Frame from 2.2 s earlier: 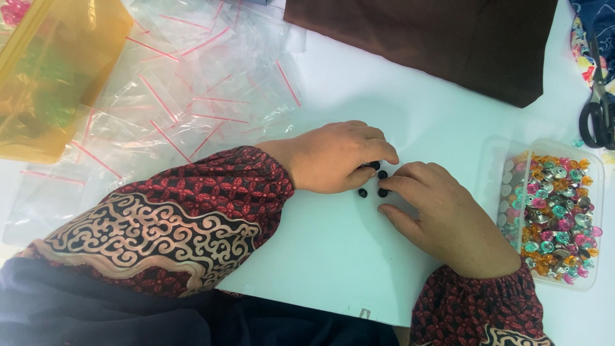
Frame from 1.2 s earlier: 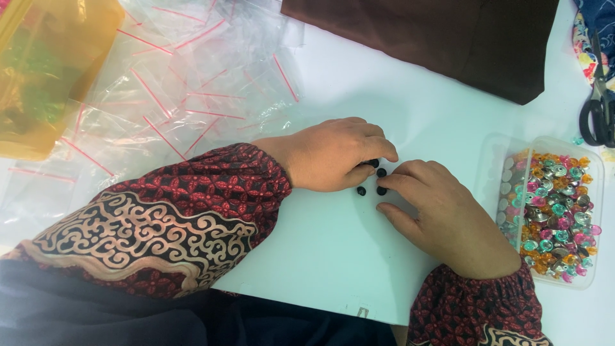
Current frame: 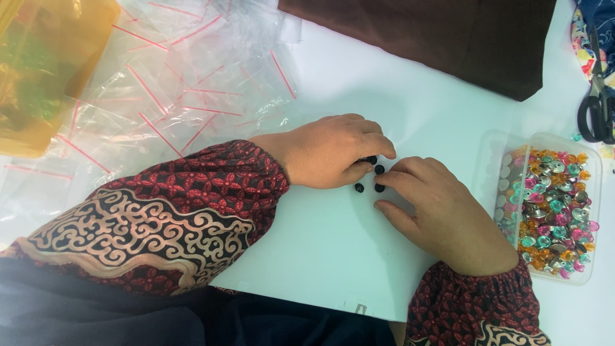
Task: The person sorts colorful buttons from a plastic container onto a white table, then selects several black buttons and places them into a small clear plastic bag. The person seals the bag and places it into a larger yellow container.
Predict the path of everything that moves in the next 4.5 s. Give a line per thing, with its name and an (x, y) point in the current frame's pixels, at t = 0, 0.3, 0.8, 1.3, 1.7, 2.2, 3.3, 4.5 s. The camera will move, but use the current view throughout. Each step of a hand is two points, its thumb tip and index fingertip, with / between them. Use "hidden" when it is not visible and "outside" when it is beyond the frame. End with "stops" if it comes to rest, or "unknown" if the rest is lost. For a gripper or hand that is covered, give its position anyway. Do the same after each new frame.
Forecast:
black button: (380, 187) (380, 187) (380, 187) (380, 187) (381, 191) (383, 192) (384, 184) (381, 167)
left hand: (368, 165)/(390, 159) (367, 165)/(391, 159) (368, 165)/(391, 159) (366, 165)/(390, 159) (367, 165)/(389, 158) (368, 168)/(391, 159) (376, 164)/(396, 160) (397, 154)/(409, 145)
right hand: (380, 207)/(375, 181) (379, 207)/(374, 181) (380, 207)/(375, 181) (379, 208)/(375, 182) (380, 211)/(376, 186) (385, 207)/(380, 183) (391, 196)/(386, 176) (371, 174)/(376, 169)

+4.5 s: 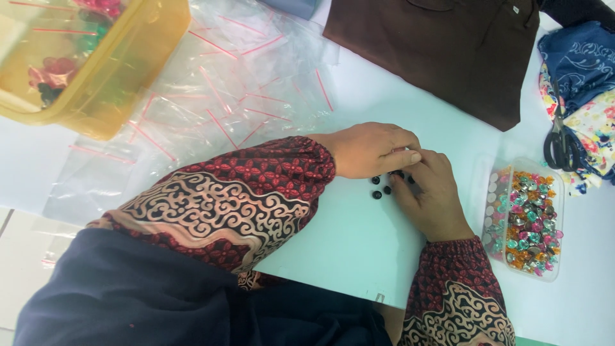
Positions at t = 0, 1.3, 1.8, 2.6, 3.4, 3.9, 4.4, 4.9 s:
left hand: (418, 154)/(421, 150) (393, 94)/(394, 71) (382, 93)/(387, 62) (442, 165)/(433, 161) (498, 269)/(489, 266) (498, 257)/(482, 255) (494, 258)/(482, 259) (494, 276)/(484, 273)
right hand: (389, 172)/(392, 168) (296, 92)/(300, 85) (334, 80)/(334, 76) (451, 167)/(453, 157) (557, 168)/(541, 154) (567, 164)/(548, 157) (541, 173)/(532, 160) (543, 176)/(533, 167)

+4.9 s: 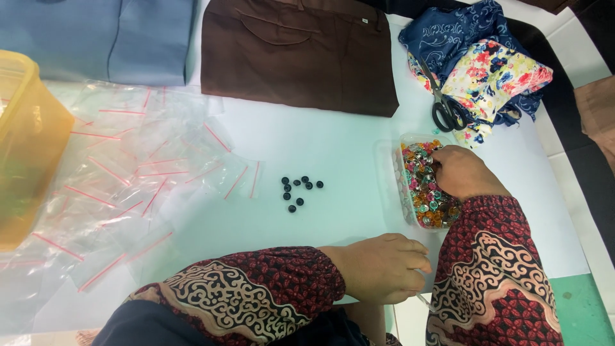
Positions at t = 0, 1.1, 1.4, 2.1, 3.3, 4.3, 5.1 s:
small clear zip bag: (241, 178) (290, 167) (296, 164) (299, 163) (301, 182) (299, 186) (300, 195)
left hand: (414, 290)/(408, 289) (271, 168)/(275, 171) (273, 164)/(278, 165) (270, 160)/(274, 161) (285, 177)/(282, 181) (282, 180)/(272, 187) (284, 187)/(273, 192)
right hand: (442, 171)/(434, 164) (447, 161)/(441, 147) (347, 142)/(334, 138) (315, 158)/(310, 157) (293, 180)/(296, 171) (294, 182)/(291, 172) (292, 186)/(289, 180)

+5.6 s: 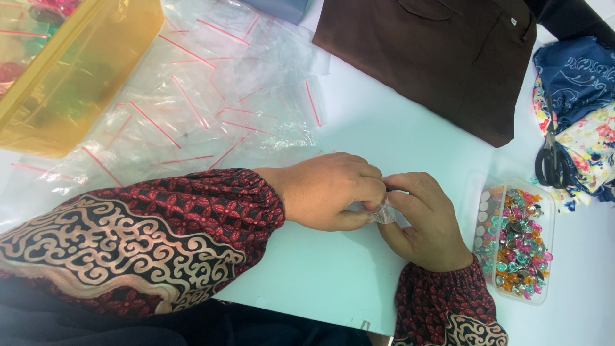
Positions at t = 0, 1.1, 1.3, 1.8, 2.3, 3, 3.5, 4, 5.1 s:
small clear zip bag: (381, 211) (387, 204) (387, 201) (387, 200) (384, 203) (384, 199) stops
left hand: (371, 209)/(361, 210) (376, 204)/(366, 206) (377, 202)/(367, 205) (387, 208)/(376, 205) (385, 215)/(378, 206) (377, 209)/(368, 205) (373, 209)/(365, 206) (368, 212)/(364, 207) (363, 212)/(359, 207)
right hand: (373, 204)/(378, 201) (386, 200)/(390, 207) (383, 200)/(387, 204) (378, 200)/(386, 203) (378, 200)/(383, 201) (377, 197)/(381, 198) stops

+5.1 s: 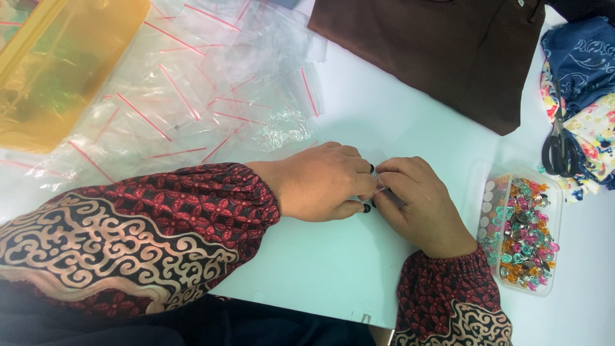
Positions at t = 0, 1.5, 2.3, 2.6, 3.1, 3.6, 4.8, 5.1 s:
small clear zip bag: (379, 186) (378, 188) (378, 188) (379, 188) (387, 189) (383, 189) (366, 184) (366, 183)
left hand: (360, 203)/(356, 198) (362, 204)/(358, 200) (362, 205)/(357, 200) (361, 205)/(358, 201) (369, 207)/(367, 198) (367, 192)/(384, 171) (374, 219)/(390, 175) (376, 214)/(393, 172)
right hand: (370, 188)/(375, 187) (370, 189)/(377, 188) (372, 189)/(377, 188) (374, 189)/(380, 190) (394, 185)/(396, 186) (392, 187)/(390, 190) (411, 187)/(412, 174) (399, 194)/(396, 166)

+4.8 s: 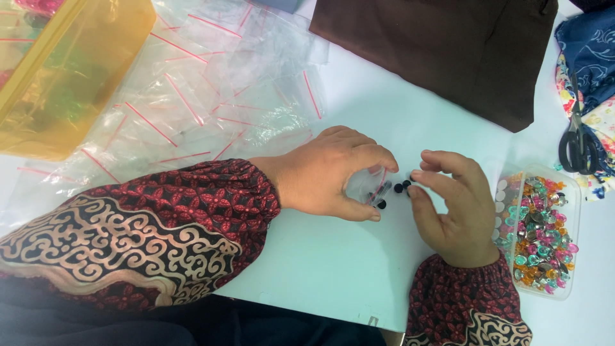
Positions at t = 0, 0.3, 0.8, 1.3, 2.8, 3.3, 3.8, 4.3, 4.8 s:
small clear zip bag: (367, 184) (367, 183) (367, 186) (367, 190) (366, 195) stops
small bunch of black buttons: (407, 185) (407, 186) (407, 184) (409, 181) (395, 190) (389, 188) hidden hidden hidden
left hand: (376, 219)/(391, 174) (378, 214)/(394, 171) (374, 214)/(391, 175) (372, 217)/(391, 179) (368, 213)/(385, 178) (368, 214)/(383, 181) (364, 215)/(380, 184) (364, 215)/(377, 187) (364, 215)/(375, 187)
right hand: (414, 185)/(413, 173) (402, 193)/(399, 165) (409, 190)/(396, 174) (412, 186)/(402, 173) (387, 195)/(387, 194) stops

